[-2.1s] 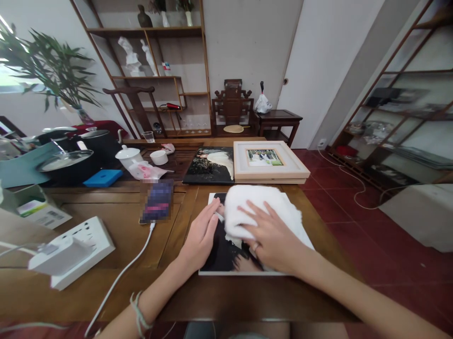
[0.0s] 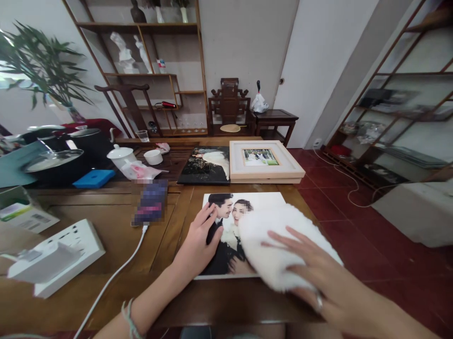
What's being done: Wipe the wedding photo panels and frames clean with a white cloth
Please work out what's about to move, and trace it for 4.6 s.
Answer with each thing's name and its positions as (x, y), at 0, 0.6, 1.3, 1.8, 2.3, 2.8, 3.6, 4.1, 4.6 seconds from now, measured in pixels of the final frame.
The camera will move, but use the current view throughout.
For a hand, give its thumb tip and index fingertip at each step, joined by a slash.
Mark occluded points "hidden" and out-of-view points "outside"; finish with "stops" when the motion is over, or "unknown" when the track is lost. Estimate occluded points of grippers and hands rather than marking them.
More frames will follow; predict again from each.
fluffy white cloth: (285, 245) (275, 202) (260, 245) (253, 203) (260, 273) (269, 201) (276, 252) (282, 206) (259, 267)
left hand: (221, 227)/(222, 210) (222, 228)/(224, 212) (215, 223)/(220, 209) (213, 222)/(220, 209) (212, 223)/(219, 209) (210, 222)/(217, 207) (217, 225)/(220, 208) (212, 224)/(220, 210) (211, 225)/(220, 208)
right hand: (289, 283)/(275, 278) (270, 213)/(260, 206) (269, 288)/(245, 277) (241, 222)/(227, 215) (270, 320)/(251, 308) (254, 213)/(246, 204) (286, 293)/(264, 279) (270, 222)/(260, 215) (270, 326)/(244, 311)

